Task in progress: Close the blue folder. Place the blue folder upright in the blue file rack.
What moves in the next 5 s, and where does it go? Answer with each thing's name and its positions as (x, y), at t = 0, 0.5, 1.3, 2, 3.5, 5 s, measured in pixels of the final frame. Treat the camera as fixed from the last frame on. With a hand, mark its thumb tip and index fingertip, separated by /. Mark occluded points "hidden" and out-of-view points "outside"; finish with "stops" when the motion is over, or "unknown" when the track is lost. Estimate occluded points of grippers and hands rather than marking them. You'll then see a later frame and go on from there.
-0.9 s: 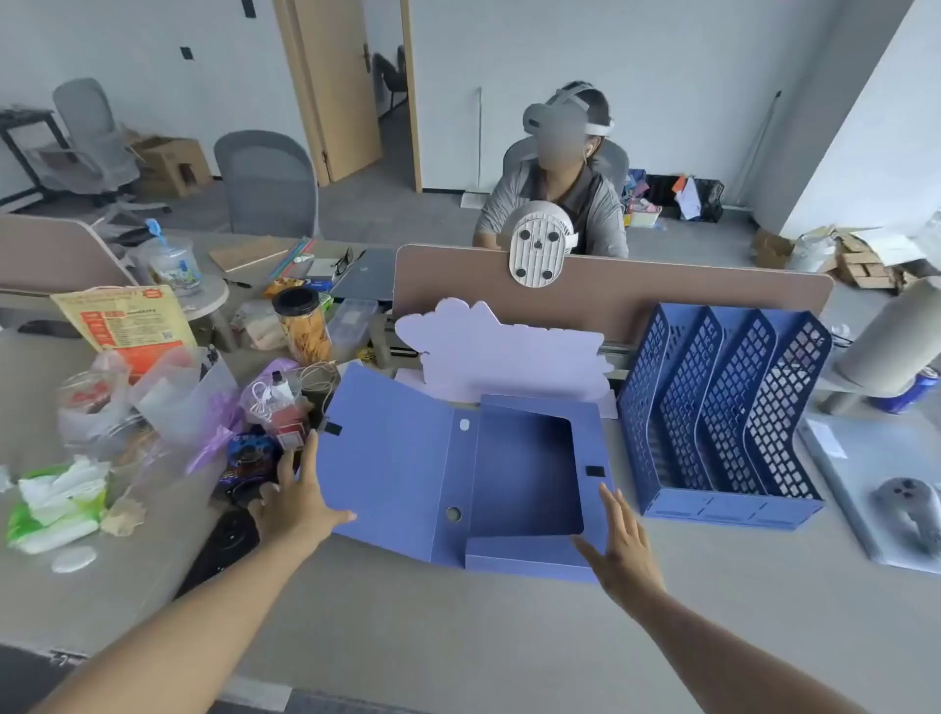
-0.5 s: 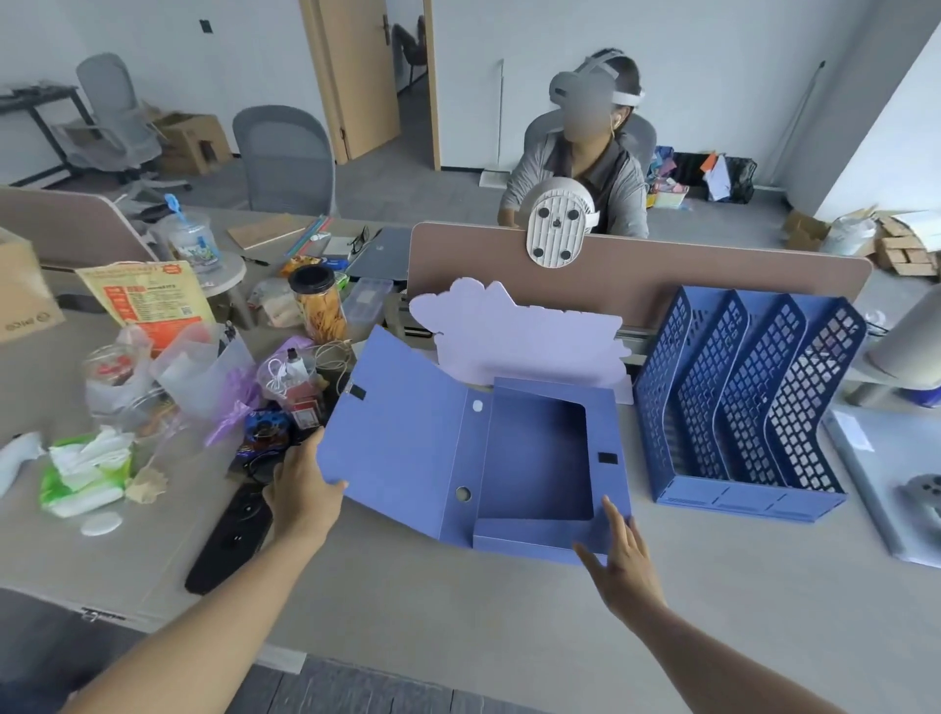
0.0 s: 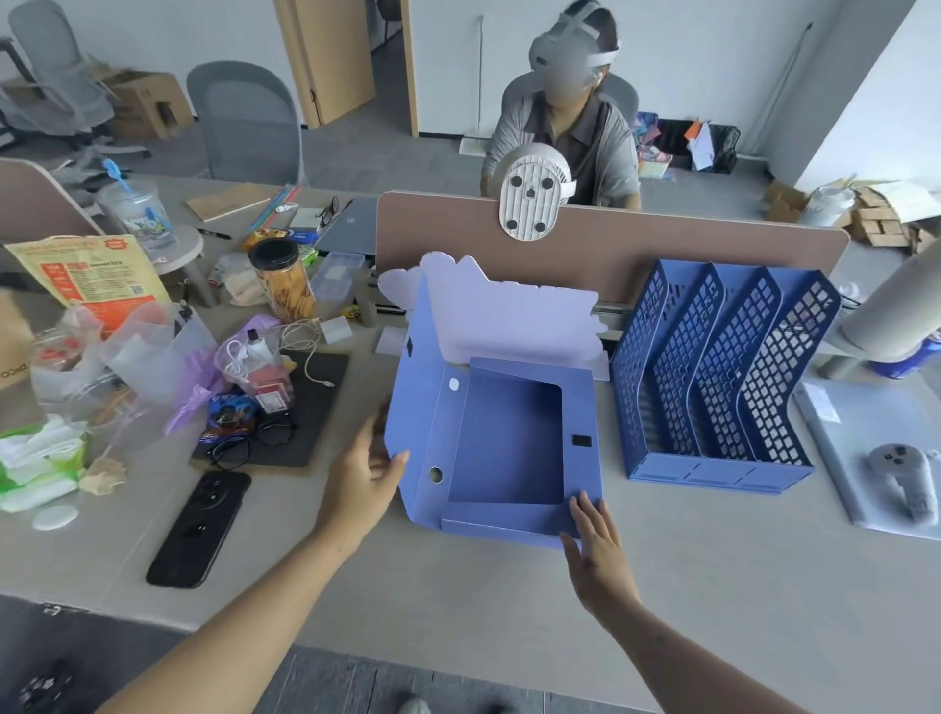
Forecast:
blue box folder: (500, 446) (521, 436) (534, 440) (532, 445) (535, 414) (740, 320)
left hand: (401, 455)/(388, 407) (521, 516)/(506, 441) (536, 499)/(472, 425) (539, 503)/(485, 425) (510, 504)/(479, 398) (783, 276)/(724, 233)
right hand: (565, 531)/(575, 497) (554, 408)/(562, 395) (569, 488)/(597, 445) (576, 501)/(599, 461) (588, 414)/(625, 373) (727, 351)/(781, 340)

